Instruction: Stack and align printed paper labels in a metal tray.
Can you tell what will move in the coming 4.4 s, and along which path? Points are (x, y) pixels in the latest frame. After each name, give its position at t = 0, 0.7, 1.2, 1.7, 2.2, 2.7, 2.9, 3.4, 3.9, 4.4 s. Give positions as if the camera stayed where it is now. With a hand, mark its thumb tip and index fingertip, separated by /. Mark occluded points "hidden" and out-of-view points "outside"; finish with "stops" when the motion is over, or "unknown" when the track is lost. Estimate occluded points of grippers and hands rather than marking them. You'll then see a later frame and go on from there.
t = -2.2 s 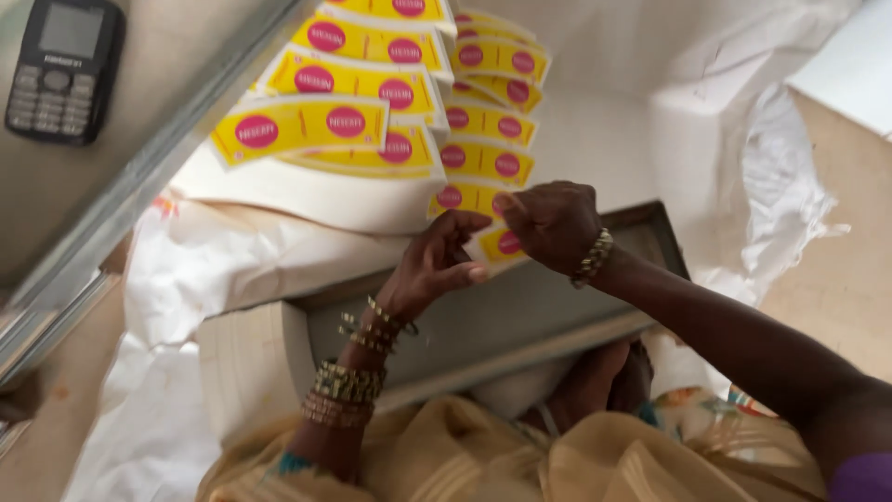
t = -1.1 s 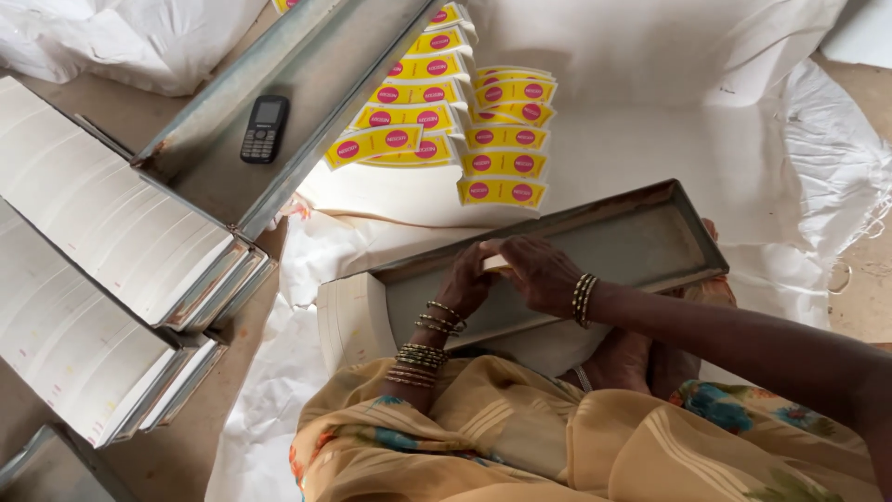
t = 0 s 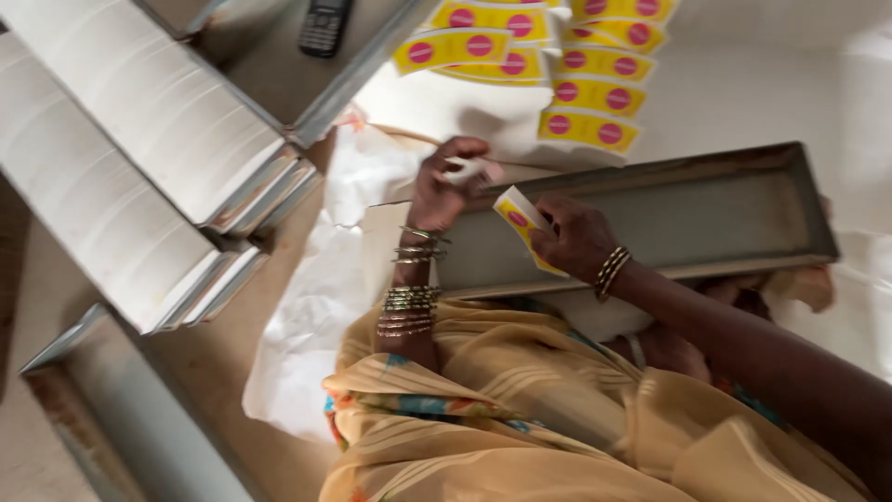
thin bundle of yellow labels: (527, 227) (416, 249) (432, 245) (431, 221) stops
thick bundle of yellow labels: (620, 7) (620, 7) (620, 7) (620, 7) (620, 7) (599, 12) outside (590, 27) (602, 8) outside
left hand: (489, 174)/(483, 147) (350, 142)/(358, 153) (404, 160)/(410, 181) (621, 190)/(602, 198) (592, 186)/(580, 188) (586, 185)/(576, 187) (577, 171)/(583, 136) (582, 176)/(571, 123) (572, 169)/(568, 122) (582, 182)/(571, 136)
right hand: (530, 234)/(538, 221) (397, 257)/(429, 235) (423, 247)/(451, 219) outside outside/(598, 8) (586, 19)/(595, 10) (580, 21)/(591, 6) (583, 4)/(597, 18) outside outside

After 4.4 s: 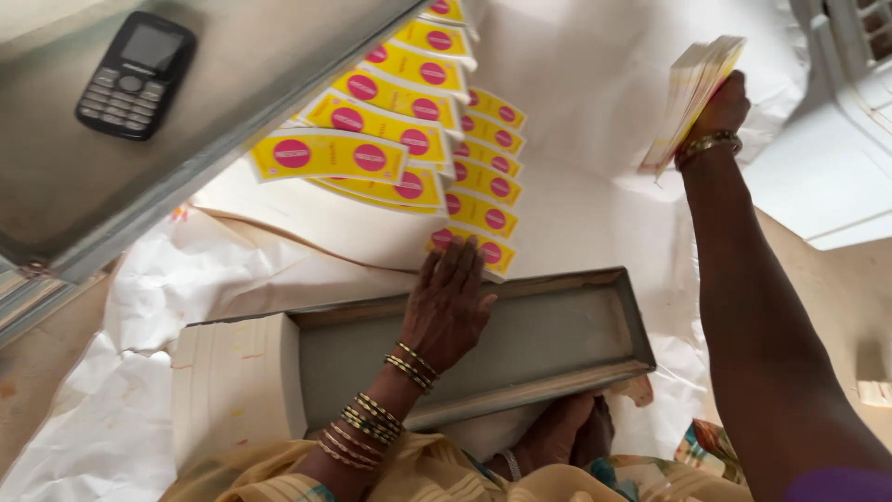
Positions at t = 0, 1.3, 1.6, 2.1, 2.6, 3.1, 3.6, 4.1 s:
thick bundle of yellow labels: (693, 106) (538, 336) (531, 334) (539, 331) (566, 348) (562, 349) (556, 361) (527, 358)
left hand: (490, 300)/(480, 250) (455, 281)/(449, 267) (448, 284)/(442, 266) (459, 281)/(448, 265) (476, 291)/(461, 272) (468, 283)/(457, 265) (474, 291)/(467, 273) (480, 302)/(460, 286)
right hand: (652, 94)/(679, 67) (502, 270)/(482, 257) (501, 268)/(479, 259) (504, 258)/(479, 251) (523, 272)/(498, 243) (531, 272)/(506, 226) (523, 248)/(506, 235) (489, 248)/(494, 242)

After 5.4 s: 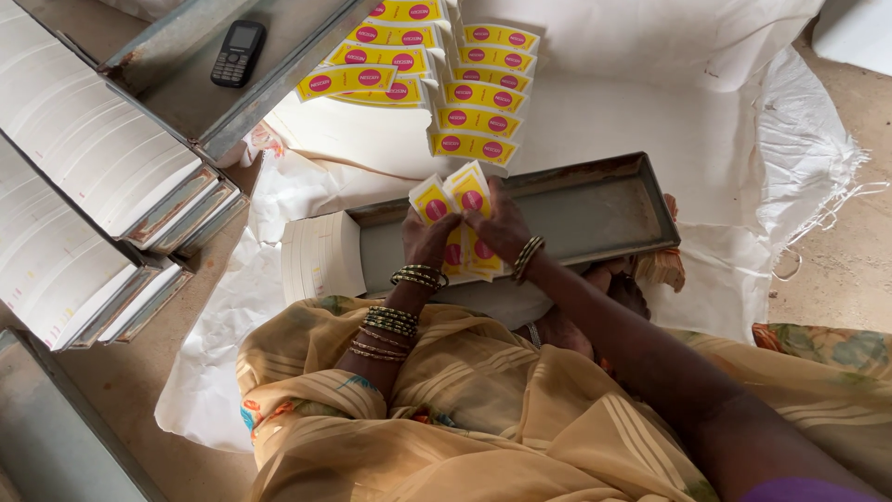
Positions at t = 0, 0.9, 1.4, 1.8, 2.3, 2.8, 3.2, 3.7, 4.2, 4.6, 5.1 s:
thick bundle of yellow labels: (460, 220) (437, 195) (431, 195) (444, 201) (457, 211) (471, 204) (474, 223) (474, 223) (472, 212) (474, 221) (470, 214)
left hand: (457, 217)/(441, 197) (446, 206)/(442, 200) (437, 212)/(432, 194) (421, 200)/(421, 194) (420, 195)/(454, 184) (476, 214)/(457, 186) (475, 235)/(465, 205) (455, 253)/(450, 207) (460, 234)/(453, 213) (458, 239)/(446, 211) (462, 230)/(450, 207)
right hand: (466, 210)/(477, 186) (456, 211)/(470, 169) (449, 220)/(457, 175) (473, 189)/(477, 172) (451, 193)/(458, 161) (477, 231)/(480, 195) (479, 244)/(483, 214) (504, 237)/(479, 192) (487, 226)/(467, 173) (500, 231)/(487, 193) (496, 233)/(494, 205)

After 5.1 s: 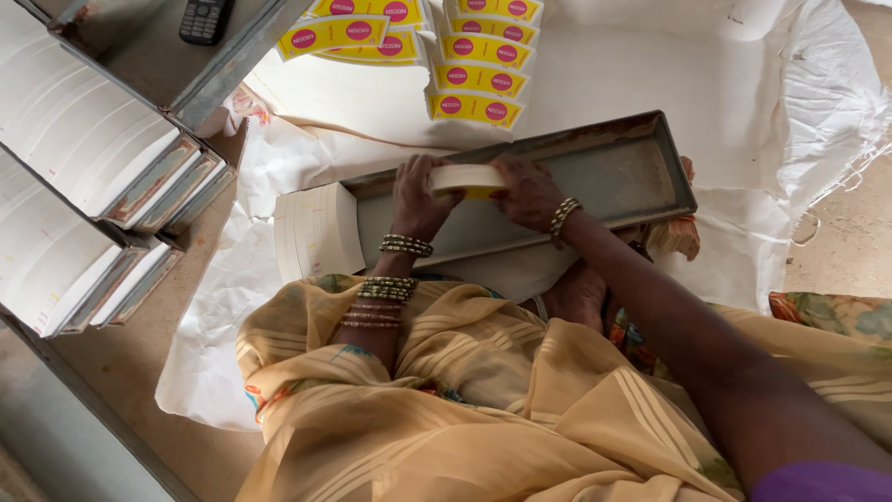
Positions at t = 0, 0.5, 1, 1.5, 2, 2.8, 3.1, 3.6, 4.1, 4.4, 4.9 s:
thick bundle of yellow labels: (467, 180) (472, 178) (483, 184) (477, 188) (479, 178) (465, 179) (470, 187) (445, 198) (386, 229) (389, 232) (394, 232)
left hand: (458, 198)/(445, 173) (465, 193)/(444, 170) (452, 203)/(451, 180) (450, 206)/(441, 180) (485, 191)/(467, 161) (454, 209)/(440, 177) (448, 201)/(430, 178) (421, 190)/(413, 149) (320, 188)/(300, 169) (368, 214)/(356, 183) (362, 219)/(359, 188)
right hand: (494, 200)/(491, 170) (500, 194)/(498, 163) (508, 186)/(509, 141) (500, 206)/(497, 164) (492, 202)/(493, 165) (477, 194)/(478, 130) (498, 203)/(499, 165) (457, 222)/(468, 195) (364, 246)/(407, 216) (371, 258)/(406, 223) (380, 247)/(402, 220)

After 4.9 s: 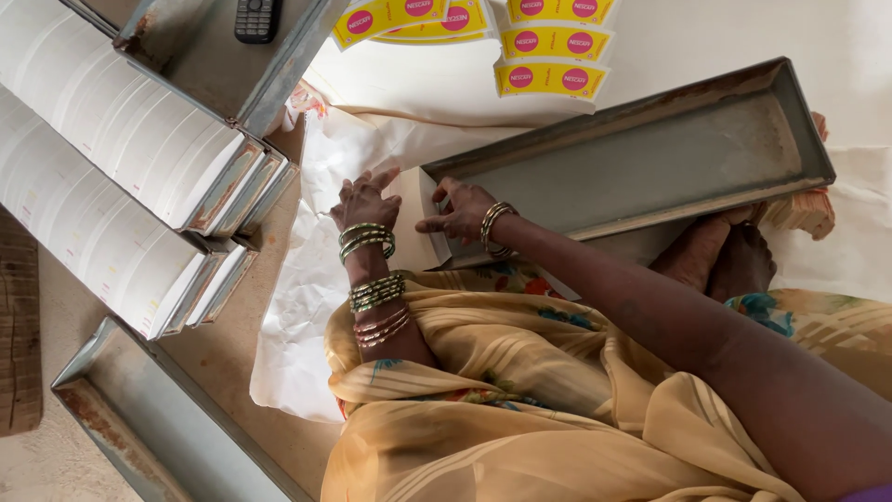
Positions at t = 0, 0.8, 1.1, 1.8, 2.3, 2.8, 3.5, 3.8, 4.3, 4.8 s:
small stack of yellow labels: (548, 78) (548, 78) (548, 78) (515, 107) (522, 103) (515, 136) (480, 149) (497, 163) (494, 169) (531, 188)
small stack of yellow labels: (553, 42) (553, 42) (553, 42) (520, 72) (536, 67) (521, 100) (502, 144) (530, 166) (519, 191) (587, 164)
small stack of yellow labels: (557, 7) (557, 7) (557, 7) (527, 38) (544, 30) (567, 77) (542, 139) (573, 166) (540, 209) (634, 133)
left hand: (399, 202)/(394, 169) (520, 190)/(530, 192) (520, 184)/(535, 184) (506, 165)/(525, 135) (491, 161)/(513, 129) (506, 148)/(520, 159) (503, 139)/(515, 142) (506, 147)/(515, 150) (501, 148)/(509, 142) (543, 165)/(537, 139)
right hand: (417, 231)/(438, 201) (560, 2)/(568, 8) (551, 18)/(567, 30) (526, 47)/(548, 45) (548, 40)/(566, 34) (587, 27)/(607, 76) (545, 140)/(562, 112) (565, 149)/(579, 126) (524, 191)/(535, 181) (587, 117)/(576, 99)

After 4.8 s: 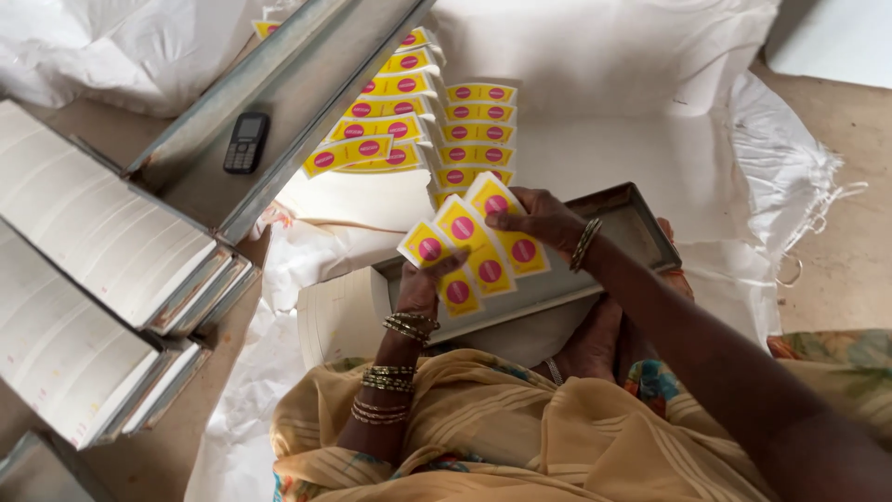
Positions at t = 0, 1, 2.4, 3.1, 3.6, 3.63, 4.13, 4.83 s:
small stack of yellow labels: (442, 271) (365, 275) (375, 276) (352, 286) (383, 295) (386, 294) (400, 255) (376, 235)
small stack of yellow labels: (475, 248) (407, 224) (428, 265) (378, 254) (415, 271) (417, 268) (437, 230) (434, 183)
small stack of yellow labels: (509, 227) (499, 159) (517, 194) (559, 151) (478, 171) (481, 172) (477, 166) hidden
left hand: (462, 259)/(457, 240) (421, 229)/(410, 213) (425, 265)/(400, 224) (373, 265)/(361, 253) (408, 283)/(399, 269) (410, 281)/(402, 267) (425, 243)/(413, 227) (368, 211)/(380, 199)
right hand: (491, 221)/(484, 209) (510, 171)/(497, 148) (506, 182)/(484, 154) (544, 141)/(536, 132) (463, 166)/(496, 132) (463, 162)/(498, 126) (445, 233)/(432, 213) (479, 162)/(446, 160)

